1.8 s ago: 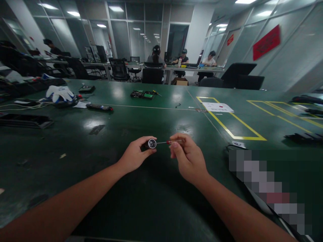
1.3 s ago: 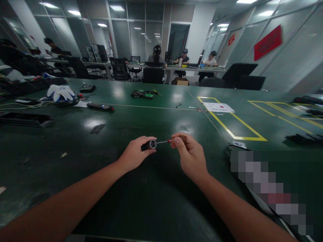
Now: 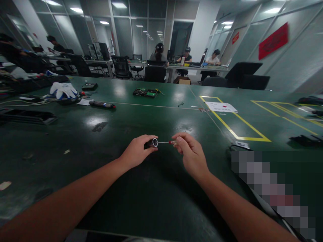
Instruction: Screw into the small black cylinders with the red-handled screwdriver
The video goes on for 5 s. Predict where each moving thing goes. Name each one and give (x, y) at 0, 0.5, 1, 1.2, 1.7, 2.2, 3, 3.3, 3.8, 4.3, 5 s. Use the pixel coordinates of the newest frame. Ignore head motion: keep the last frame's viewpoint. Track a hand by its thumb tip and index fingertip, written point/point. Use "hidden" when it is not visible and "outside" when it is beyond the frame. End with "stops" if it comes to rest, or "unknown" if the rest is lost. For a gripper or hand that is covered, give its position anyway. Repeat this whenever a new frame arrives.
right hand: (178, 136)/(172, 139) (182, 132)/(178, 137) (181, 131)/(176, 134) (180, 132)/(176, 134) (177, 134)/(174, 136) (182, 131)/(179, 134) (176, 136)/(172, 137) (180, 130)/(178, 137) (179, 132)/(175, 135) (179, 132)/(175, 135) (177, 134)/(172, 137)

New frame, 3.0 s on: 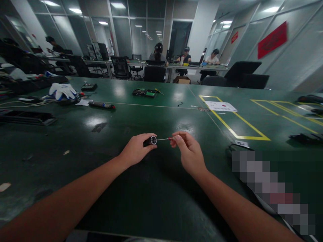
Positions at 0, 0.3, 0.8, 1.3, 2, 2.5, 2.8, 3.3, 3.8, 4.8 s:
right hand: (176, 135)/(172, 137) (180, 130)/(177, 136) (178, 131)/(175, 135) (179, 132)/(175, 134) (177, 134)/(172, 136) (181, 130)/(179, 134) (179, 132)/(175, 135) (176, 135)/(172, 136) (179, 131)/(175, 136) (176, 133)/(172, 138)

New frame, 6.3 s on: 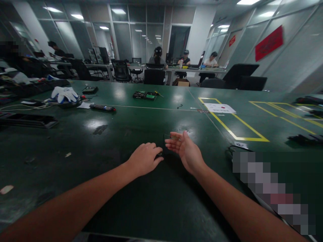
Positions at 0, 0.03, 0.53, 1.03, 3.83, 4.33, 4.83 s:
small black cylinder with silver rim: (158, 154) (158, 153) (152, 146) (142, 138) hidden hidden hidden
left hand: (162, 158)/(161, 153) (162, 157)/(160, 153) (155, 149)/(154, 147) (142, 136)/(146, 139) unknown
right hand: (184, 130)/(171, 134) (185, 129)/(171, 134) (181, 131)/(170, 135) (179, 131)/(170, 136) (171, 138)/(167, 139) (170, 139)/(166, 138) (172, 139)/(169, 132)

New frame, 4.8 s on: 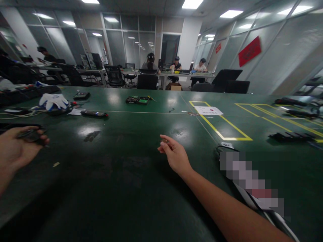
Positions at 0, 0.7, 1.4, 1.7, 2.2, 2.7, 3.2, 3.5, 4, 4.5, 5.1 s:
red-handled screwdriver: (166, 141) (173, 136) (167, 141) (167, 140) (168, 144) (166, 141) (167, 141) (171, 140) (169, 139) (166, 140) (166, 140)
small black cylinder with silver rim: (31, 136) (140, 136) (150, 150) (148, 146) (150, 147) (149, 145) (148, 146) (148, 145) (147, 146) stops
left hand: (35, 131)/(38, 132) (146, 141)/(145, 132) (152, 154)/(155, 146) (151, 151)/(152, 140) (152, 151)/(155, 142) (151, 150)/(153, 141) (151, 151)/(154, 141) (150, 148)/(154, 141) (149, 148)/(153, 140) (149, 149)/(152, 139) (148, 148)/(151, 138)
right hand: (161, 143)/(159, 136) (169, 136)/(167, 134) (171, 135)/(168, 138) (171, 135)/(168, 137) (173, 137)/(165, 143) (169, 139)/(166, 137) (171, 137)/(166, 139) (176, 132)/(172, 138) (175, 134)/(170, 136) (171, 136)/(168, 137) (170, 135)/(166, 137)

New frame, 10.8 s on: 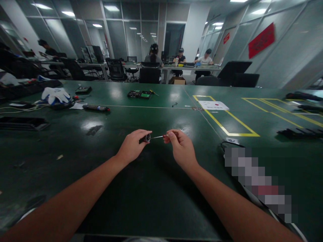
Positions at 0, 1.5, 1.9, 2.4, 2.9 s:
red-handled screwdriver: (166, 136) (169, 136) (171, 135) stops
left hand: (147, 141)/(152, 132) (146, 142)/(150, 135) (146, 144)/(151, 136) (159, 148)/(157, 139) (151, 140)/(151, 140)
right hand: (169, 132)/(166, 134) (172, 131)/(169, 134) (175, 129)/(172, 133) (177, 127)/(174, 131) (177, 128)/(174, 131)

